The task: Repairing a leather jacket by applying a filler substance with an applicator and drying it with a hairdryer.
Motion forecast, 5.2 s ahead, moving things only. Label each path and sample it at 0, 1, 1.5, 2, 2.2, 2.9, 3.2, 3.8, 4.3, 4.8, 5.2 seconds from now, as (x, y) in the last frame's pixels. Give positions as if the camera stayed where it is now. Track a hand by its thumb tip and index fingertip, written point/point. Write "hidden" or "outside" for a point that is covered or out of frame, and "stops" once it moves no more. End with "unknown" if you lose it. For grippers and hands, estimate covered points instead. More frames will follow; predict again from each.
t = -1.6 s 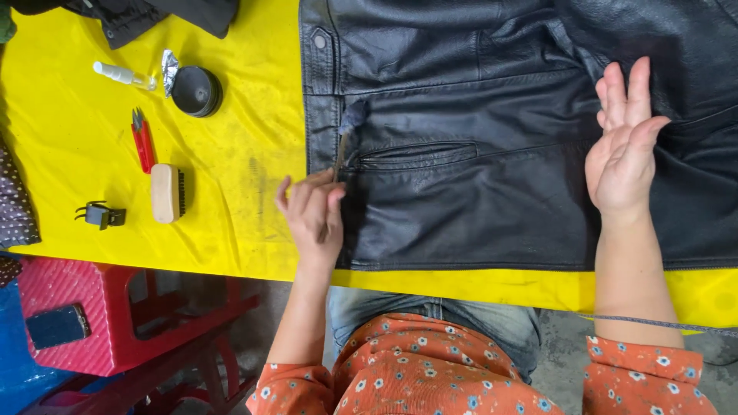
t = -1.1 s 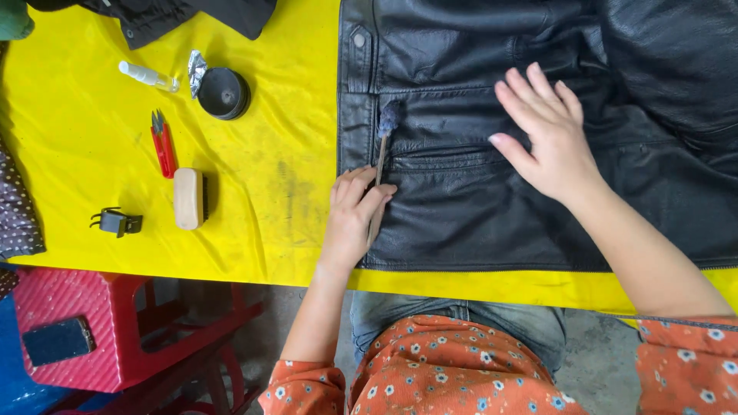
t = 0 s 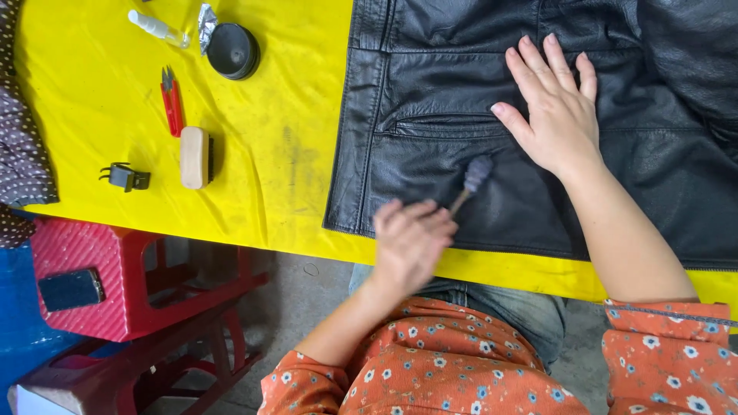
swab-tipped applicator stick: (460, 201) (492, 114) (555, 142) (560, 122) (546, 148) (521, 108) (496, 77) (535, 130) (486, 104) (482, 72) (476, 56)
left hand: (449, 240)/(457, 232) (486, 147)/(489, 145) (535, 163)/(537, 158) (557, 165)/(549, 162) (536, 188)/(533, 185) (523, 146)/(514, 148) (499, 116)/(492, 117) (533, 170)/(525, 171) (480, 136)/(480, 138) (491, 106)/(483, 110) (479, 91)/(480, 96)
right hand: (496, 105)/(509, 51) (692, 28)/outside outside outside/(705, 4) outside/(703, 5) outside/(699, 6) (709, 35)/(658, 25) (640, 44)/(624, 21) (639, 45)/(618, 27) stops

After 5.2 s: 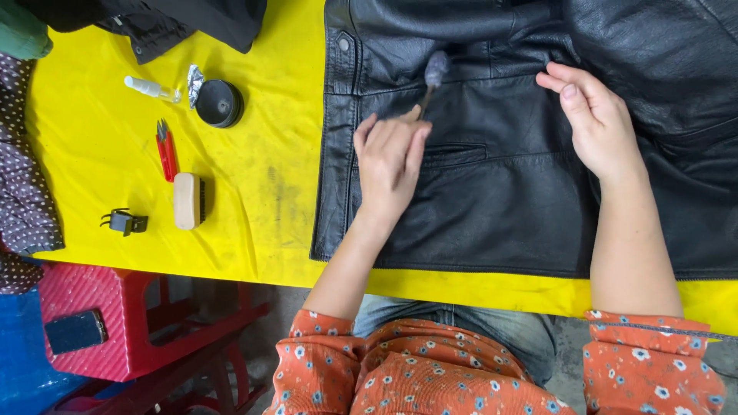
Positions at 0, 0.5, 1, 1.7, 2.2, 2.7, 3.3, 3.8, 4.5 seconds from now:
swab-tipped applicator stick: (424, 103) (458, 120) (468, 121) (581, 150) (528, 190) (488, 201) (510, 233) (523, 256) (570, 211)
left hand: (430, 132)/(432, 136) (461, 159)/(461, 161) (481, 154)/(474, 156) (573, 187)/(558, 188) (532, 230)/(527, 228) (484, 239)/(482, 237) (497, 268)/(496, 266) (513, 295)/(506, 290) (544, 247)/(550, 241)
right hand: (565, 84)/(550, 69) (570, 84)/(553, 67) (692, 44)/(650, 40) (635, 87)/(623, 62) (635, 88)/(617, 71) (633, 89)/(613, 75) (633, 123)/(620, 111) (669, 229)/(671, 214) (687, 224)/(695, 193)

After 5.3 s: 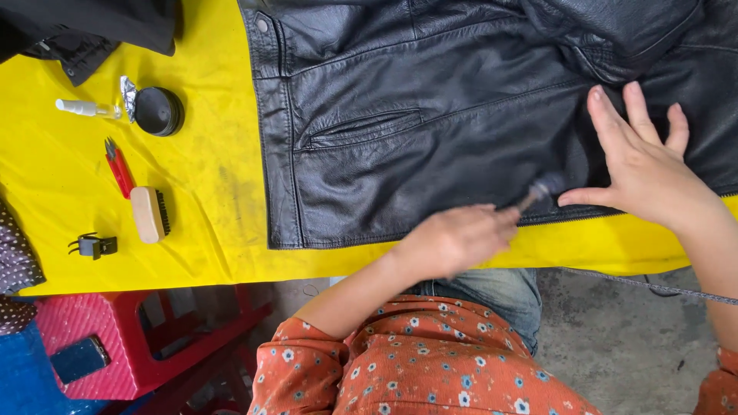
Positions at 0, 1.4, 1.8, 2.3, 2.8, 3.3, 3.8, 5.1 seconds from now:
swab-tipped applicator stick: (522, 205) (547, 136) (523, 135) (502, 135) (490, 132) (506, 144) (442, 198) (431, 202)
left hand: (504, 246)/(513, 229) (532, 170)/(541, 163) (505, 166)/(517, 161) (482, 159)/(491, 157) (476, 177)/(484, 174) (486, 191)/(496, 189) (431, 257)/(436, 241) (411, 245)/(425, 232)
right hand: (565, 204)/(597, 93) (576, 218)/(617, 104) (576, 217)/(617, 103) (578, 215)/(619, 101) (588, 171)/(624, 99) (586, 172)/(622, 98) (585, 155)/(625, 92) (559, 162)/(615, 94)

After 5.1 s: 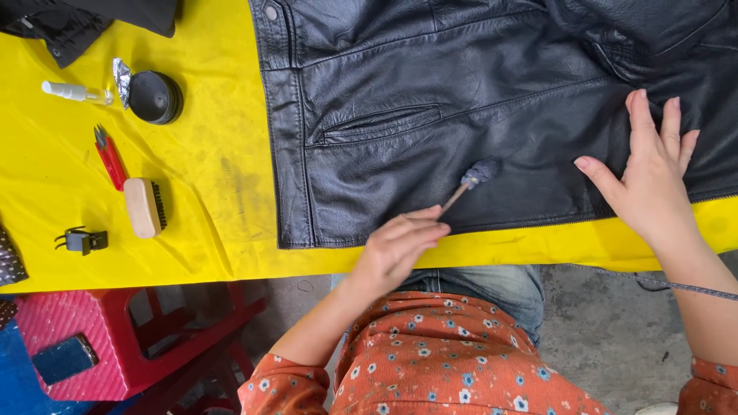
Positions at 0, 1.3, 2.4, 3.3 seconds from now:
swab-tipped applicator stick: (453, 198) (487, 239) (521, 213) (486, 174)
left hand: (431, 242)/(446, 229) (464, 264)/(475, 262) (503, 239)/(512, 234) (468, 210)/(477, 208)
right hand: (580, 160)/(640, 91) (582, 161)/(641, 94) (626, 156)/(648, 98) (617, 159)/(646, 99)

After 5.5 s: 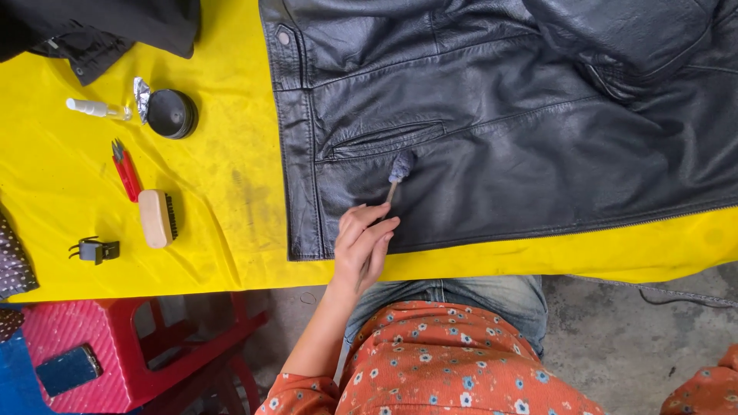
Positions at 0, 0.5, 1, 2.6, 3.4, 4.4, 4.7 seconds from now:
swab-tipped applicator stick: (391, 195) (387, 197) (380, 197) stops
blue hairdryer: hidden hidden (653, 62) (662, 47) (613, 48) (627, 35) (526, 59)
left hand: (388, 233)/(398, 223) (383, 231)/(394, 221) (376, 232)/(387, 222) stops

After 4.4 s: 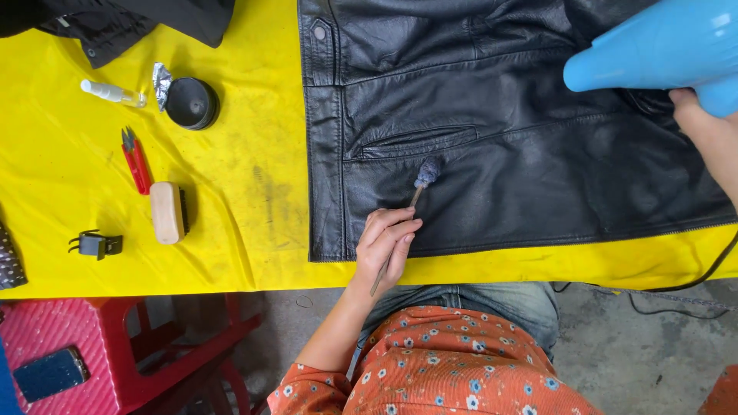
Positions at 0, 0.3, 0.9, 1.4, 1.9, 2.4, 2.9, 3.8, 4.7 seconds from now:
swab-tipped applicator stick: (415, 198) (413, 199) (388, 193) (365, 192) stops
blue hairdryer: (669, 52) (570, 68) (602, 91) (543, 101) (661, 74) (505, 40) (515, 44) (546, 34) (636, 57)
left hand: (409, 234)/(419, 225) (407, 234)/(417, 225) (390, 230)/(400, 218) (380, 227)/(387, 213) stops
right hand: (662, 86)/(692, 46) (574, 112)/(600, 102) (599, 133)/(620, 127) (556, 144)/(573, 129) (646, 116)/(668, 101) (523, 83)/(541, 68) (534, 82)/(553, 70) (564, 73)/(582, 55) (646, 89)/(661, 56)

